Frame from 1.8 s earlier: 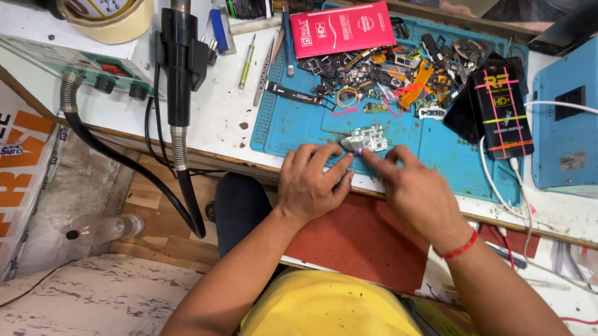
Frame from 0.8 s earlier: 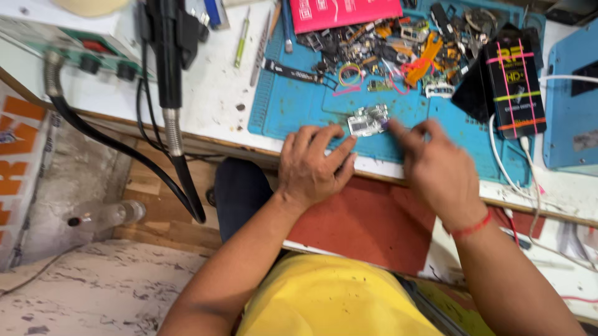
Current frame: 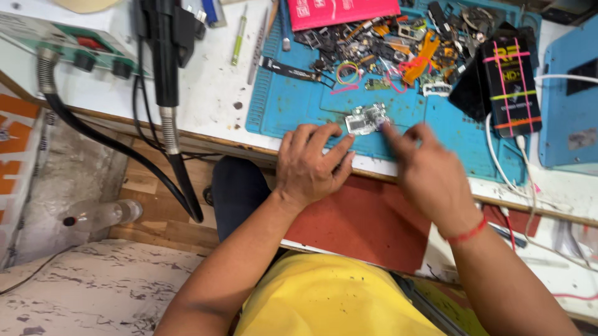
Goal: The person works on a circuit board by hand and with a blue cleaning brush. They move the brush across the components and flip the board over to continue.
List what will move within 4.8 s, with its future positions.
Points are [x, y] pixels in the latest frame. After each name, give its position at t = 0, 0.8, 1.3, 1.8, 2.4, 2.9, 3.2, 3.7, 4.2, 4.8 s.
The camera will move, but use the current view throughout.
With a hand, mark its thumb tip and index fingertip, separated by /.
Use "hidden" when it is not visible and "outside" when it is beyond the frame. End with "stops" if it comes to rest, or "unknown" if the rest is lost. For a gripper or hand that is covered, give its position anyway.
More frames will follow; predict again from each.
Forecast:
purple and blue cleaning toothbrush: [385, 126] [370, 130] [372, 125] [346, 160] [327, 123] [324, 122] [329, 143] [333, 139] [322, 123] [335, 134]
left hand: [349, 154]/[351, 139] [348, 152]/[349, 137] [354, 157]/[348, 139] [344, 155]/[356, 173] [308, 153]/[317, 137] [309, 150]/[318, 134] [309, 156]/[319, 140] [315, 155]/[326, 141] [308, 150]/[314, 138] [316, 154]/[325, 138]
right hand: [404, 153]/[386, 124] [390, 156]/[373, 128] [394, 148]/[378, 120] [375, 153]/[385, 106] [372, 135]/[370, 101] [376, 129]/[370, 99] stops

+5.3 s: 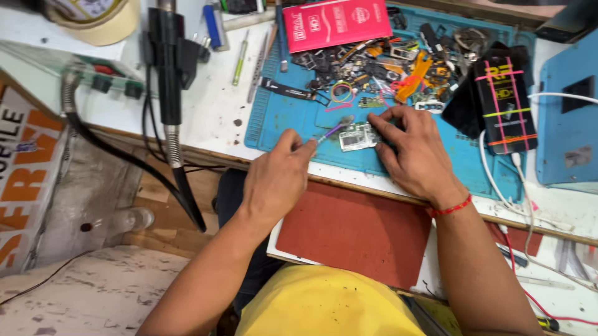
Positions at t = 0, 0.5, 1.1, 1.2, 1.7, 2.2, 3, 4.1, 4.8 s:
purple and blue cleaning toothbrush: [322, 138] [332, 150] [331, 137] [343, 142] [403, 127] [368, 148] [379, 141] [374, 145] [360, 150]
left hand: [307, 170]/[316, 158] [313, 164]/[323, 153] [314, 163]/[322, 149] [327, 161]/[331, 150] [366, 198]/[357, 170] [360, 191]/[350, 161] [356, 195]/[348, 167] [355, 191]/[347, 164] [354, 191]/[348, 163]
right hand: [381, 148]/[372, 118] [375, 150]/[368, 118] [381, 150]/[372, 118] [374, 150]/[375, 116] [413, 150]/[411, 127] [395, 186]/[374, 151] [403, 176]/[381, 139] [397, 197]/[378, 144] [389, 181]/[364, 152]

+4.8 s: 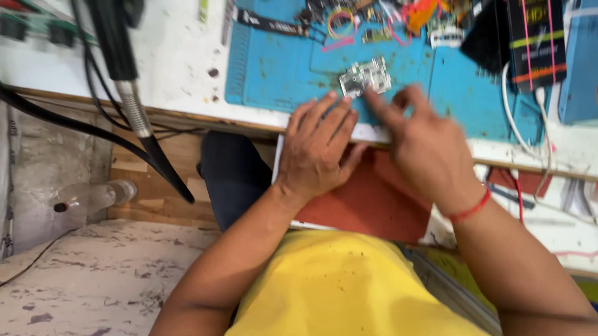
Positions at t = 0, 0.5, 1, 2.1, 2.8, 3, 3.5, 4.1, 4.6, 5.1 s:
purple and blue cleaning toothbrush: [366, 91] [366, 93] [383, 78] [363, 92] [365, 88] [367, 91] [378, 72] [369, 85] [367, 97] [371, 87]
right hand: [400, 127]/[371, 94] [399, 127]/[369, 95] [410, 115]/[383, 79] [393, 126]/[368, 93] [399, 124]/[371, 90] [398, 125]/[370, 94] [412, 105]/[381, 73] [398, 133]/[373, 86] [400, 128]/[371, 97] [407, 121]/[376, 83]

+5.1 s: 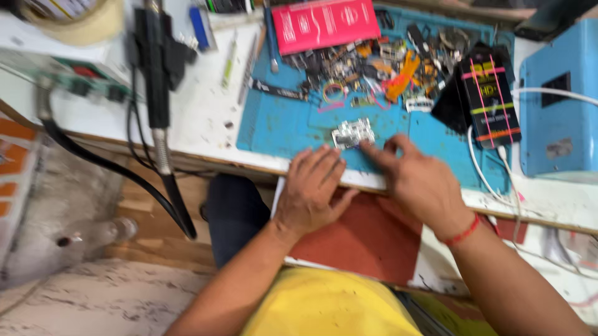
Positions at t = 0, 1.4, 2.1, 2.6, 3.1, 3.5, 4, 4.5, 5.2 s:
purple and blue cleaning toothbrush: [361, 145] [373, 127] [372, 125] [371, 130] [369, 138] [372, 124] [378, 123] [374, 136] [371, 130]
right hand: [392, 174]/[365, 142] [401, 151]/[376, 125] [393, 160]/[379, 120] [391, 165]/[373, 127] [396, 170]/[374, 137] [399, 157]/[380, 120] [403, 157]/[384, 119] [393, 189]/[379, 134] [389, 165]/[379, 127]

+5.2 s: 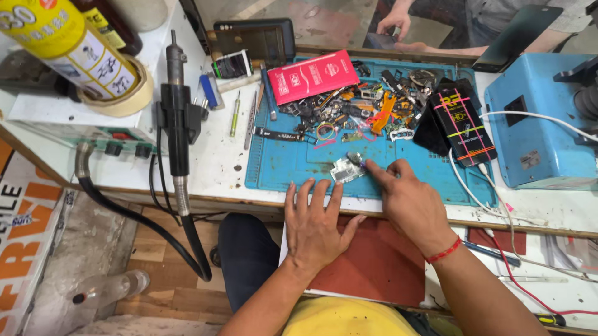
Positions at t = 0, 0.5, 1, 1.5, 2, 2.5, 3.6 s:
left hand: [361, 219]/[339, 185] [358, 218]/[344, 190] [362, 219]/[344, 187] [364, 218]/[340, 182] [365, 220]/[343, 182] [365, 217]/[342, 179] [348, 188]/[341, 161]
right hand: [383, 192]/[370, 160] [393, 187]/[372, 158] [391, 191]/[368, 161] [394, 182]/[376, 158] [392, 180]/[366, 157] [390, 178]/[355, 168] [392, 194]/[371, 168]

